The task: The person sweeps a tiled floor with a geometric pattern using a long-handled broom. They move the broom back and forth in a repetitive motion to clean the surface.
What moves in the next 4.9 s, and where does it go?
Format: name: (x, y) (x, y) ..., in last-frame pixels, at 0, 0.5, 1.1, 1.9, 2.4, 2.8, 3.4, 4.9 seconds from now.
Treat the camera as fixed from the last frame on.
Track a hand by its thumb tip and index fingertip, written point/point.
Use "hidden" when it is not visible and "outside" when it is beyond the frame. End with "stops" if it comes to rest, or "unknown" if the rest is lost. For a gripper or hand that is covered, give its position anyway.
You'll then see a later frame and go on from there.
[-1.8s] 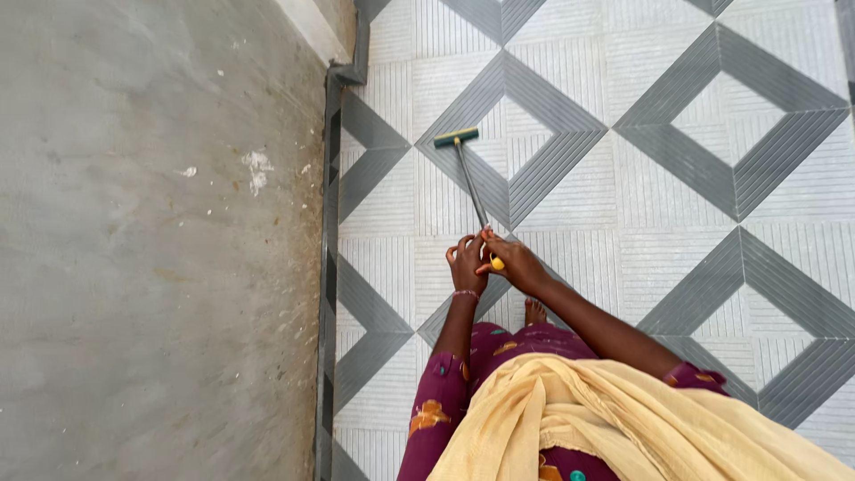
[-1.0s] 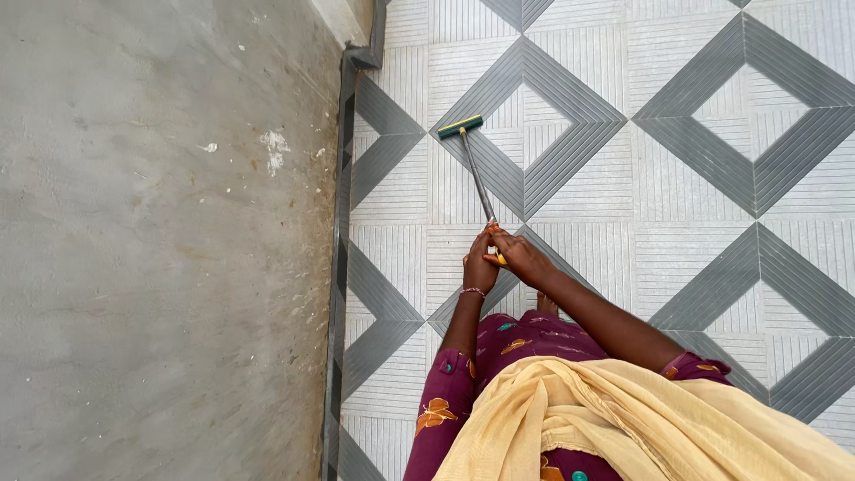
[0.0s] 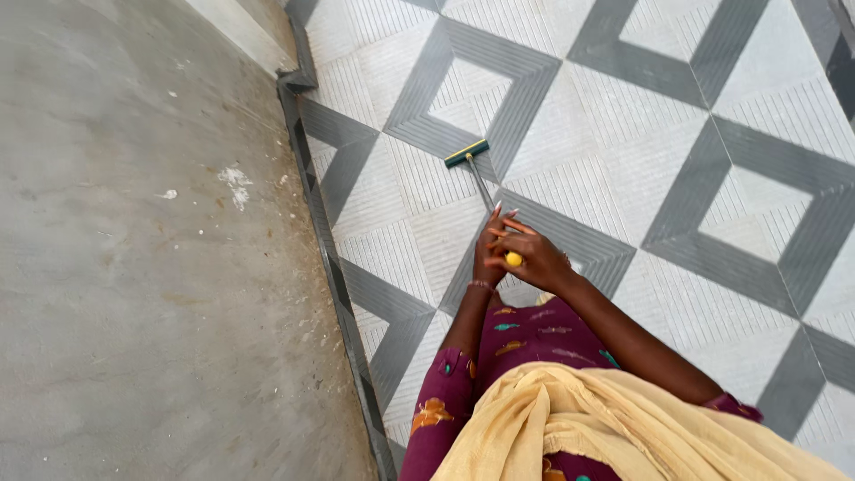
long-handled broom with green head and yellow tip: (485, 194) (493, 229) (508, 259) (514, 259) (516, 255) (521, 253) (524, 257) (528, 261)
left hand: (520, 238)/(518, 222) (518, 270)/(509, 272) (541, 289)/(536, 287) (552, 290)/(540, 288) (558, 293)/(544, 289) (559, 289)/(552, 286) (556, 297)/(562, 277) (565, 302)/(563, 284)
right hand: (490, 268)/(496, 256) (493, 284)/(504, 293) (524, 312)/(533, 320) (526, 311)/(539, 320) (524, 313)/(538, 321) (529, 313)/(539, 321) (533, 310)/(544, 319) (540, 304)/(548, 314)

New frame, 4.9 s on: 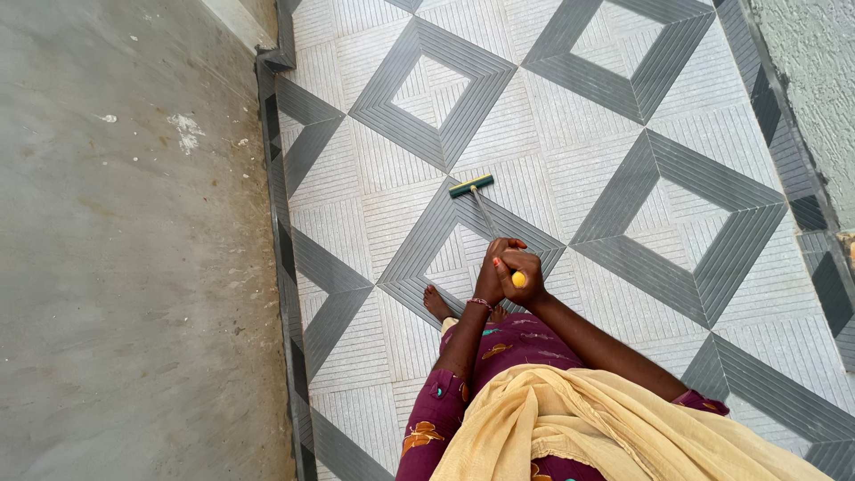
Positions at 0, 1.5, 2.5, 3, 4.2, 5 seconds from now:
long-handled broom with green head and yellow tip: (489, 222) (479, 210) (481, 228) (481, 227) (480, 265) (461, 279)
left hand: (522, 265)/(522, 248) (520, 246)/(508, 252) (496, 267)/(496, 251) (502, 271)/(501, 253) (514, 292)/(507, 290) (507, 296)/(494, 302)
right hand: (496, 261)/(504, 273) (483, 269)/(494, 273) (487, 267)/(497, 273) (493, 267)/(497, 273) (482, 311)/(497, 318) (480, 323)/(492, 333)

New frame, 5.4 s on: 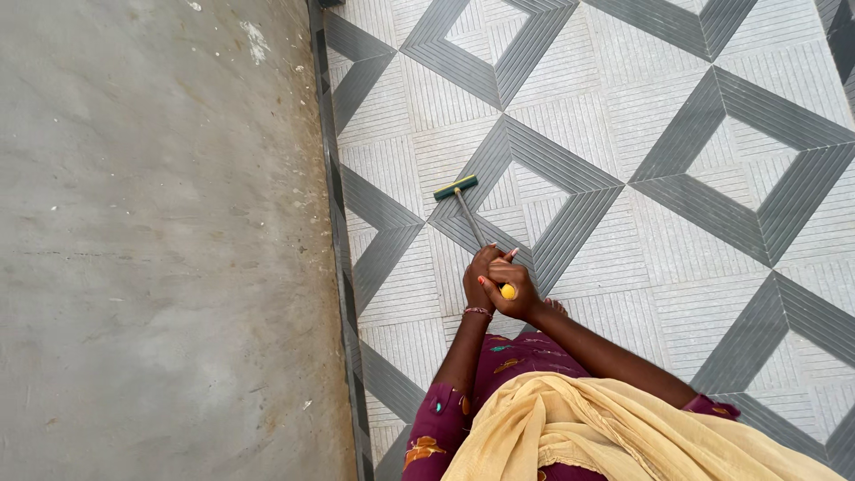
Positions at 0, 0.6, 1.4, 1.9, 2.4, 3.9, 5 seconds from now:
left hand: (510, 258)/(502, 260) (504, 262)/(496, 263) (496, 266)/(491, 265) (491, 268)/(485, 264) (483, 266)/(487, 260) (490, 252)/(490, 247) (492, 261)/(494, 253)
right hand: (483, 278)/(498, 287) (469, 286)/(483, 292) (465, 289)/(476, 294) (460, 291)/(471, 296) (462, 288)/(470, 291) (467, 270)/(475, 268) (464, 286)/(476, 278)

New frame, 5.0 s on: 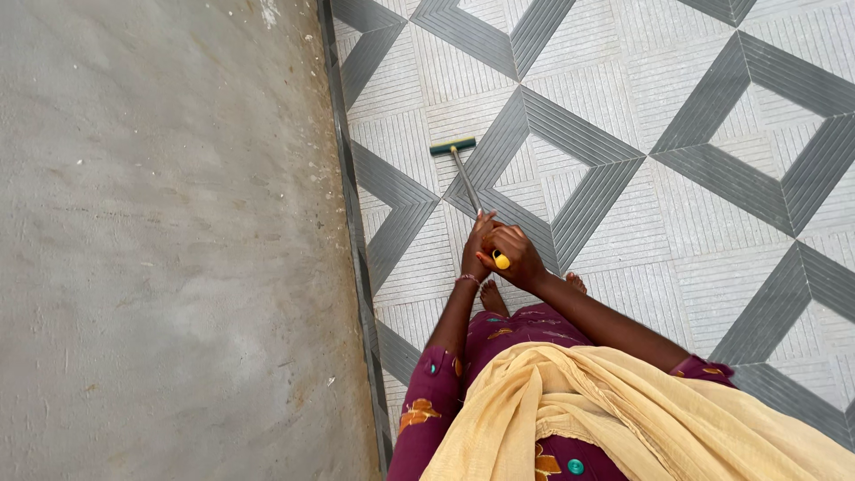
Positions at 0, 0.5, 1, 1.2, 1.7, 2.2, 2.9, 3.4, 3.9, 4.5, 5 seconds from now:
long-handled broom with green head and yellow tip: (472, 192) (472, 187) (475, 188) (474, 192) (471, 167) (468, 161) (477, 194) (474, 204) (470, 192) (469, 184) (466, 186)
left hand: (500, 234)/(502, 226) (500, 229)/(496, 210) (491, 251)/(493, 231) (487, 252)/(490, 234) (489, 217)/(490, 202) (491, 220)/(494, 199) (497, 236)/(500, 223) (499, 249)/(501, 234) (497, 240)/(500, 226) (492, 243)/(494, 227) (492, 242)/(493, 227)
right hand: (476, 258)/(488, 251) (478, 253)/(488, 244) (480, 262)/(490, 252) (480, 264)/(490, 252) (480, 225)/(491, 214) (486, 224)/(494, 211) (483, 245)/(492, 246) (480, 257)/(494, 263) (479, 248)/(489, 255) (472, 253)/(483, 257) (473, 252)/(484, 257)

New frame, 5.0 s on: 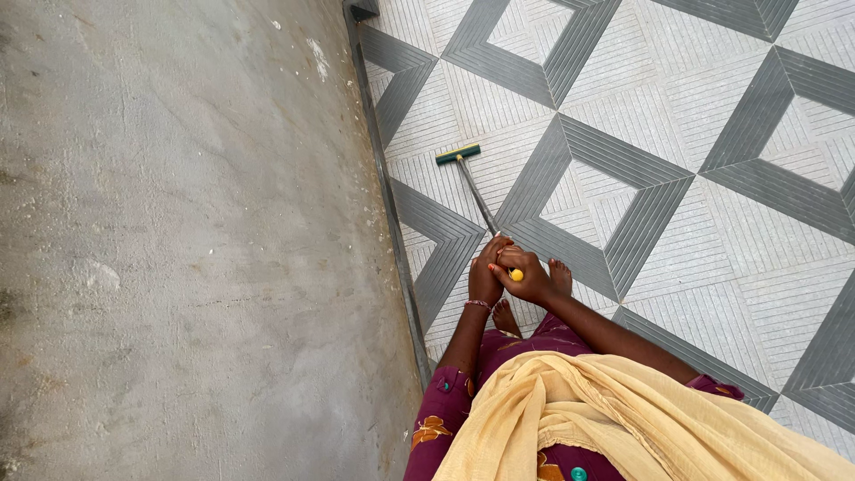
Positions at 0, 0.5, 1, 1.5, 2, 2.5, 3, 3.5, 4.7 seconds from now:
left hand: (509, 254)/(510, 240) (506, 255)/(508, 242) (508, 257)/(509, 241) (507, 255)/(510, 240) (507, 259)/(510, 243) (513, 251)/(514, 235) (510, 240)/(512, 224) (511, 241)/(509, 234) (521, 226)/(510, 231)
right hand: (492, 266)/(504, 270) (489, 268)/(498, 270) (492, 263)/(499, 268) (493, 256)/(498, 264) (493, 262)/(498, 266) (498, 250)/(501, 255) (498, 241)/(501, 243) (490, 249)/(498, 252) (492, 250)/(505, 256)

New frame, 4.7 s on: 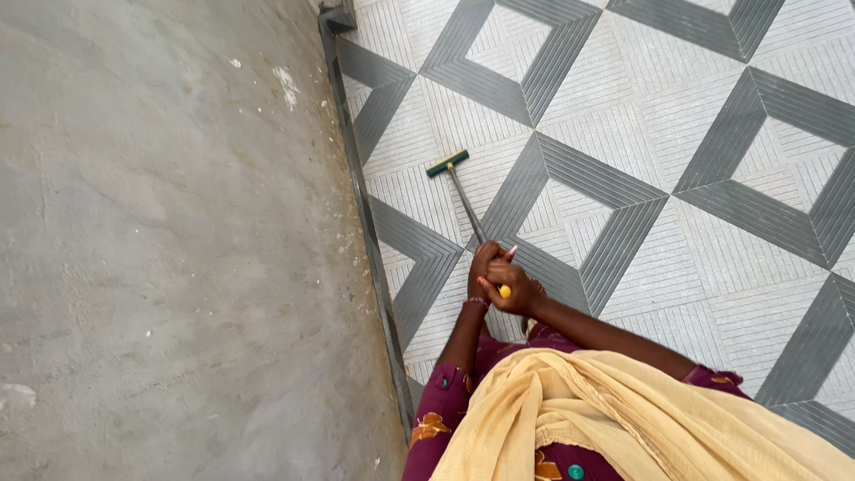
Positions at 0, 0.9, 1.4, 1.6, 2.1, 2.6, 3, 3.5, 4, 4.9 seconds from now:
long-handled broom with green head and yellow tip: (470, 214) (479, 195) (473, 212) (470, 199) (473, 204) (475, 197) (472, 185) (466, 172) (463, 166) (471, 184)
left hand: (512, 252)/(501, 257) (526, 227)/(515, 232) (514, 245)/(502, 246) (515, 246)/(501, 247) (507, 247)/(503, 238) (502, 239)/(509, 222) (500, 231)/(503, 213) (494, 222)/(496, 205) (498, 217)/(493, 206) (509, 209)/(496, 216)
right hand: (481, 280)/(495, 287) (502, 242)/(512, 251) (488, 258)/(500, 269) (480, 261)/(492, 270) (480, 256)/(488, 265) (482, 242)/(490, 253) (479, 232)/(488, 240) (470, 225)/(482, 234) (465, 227)/(474, 233) (474, 225)/(482, 229)

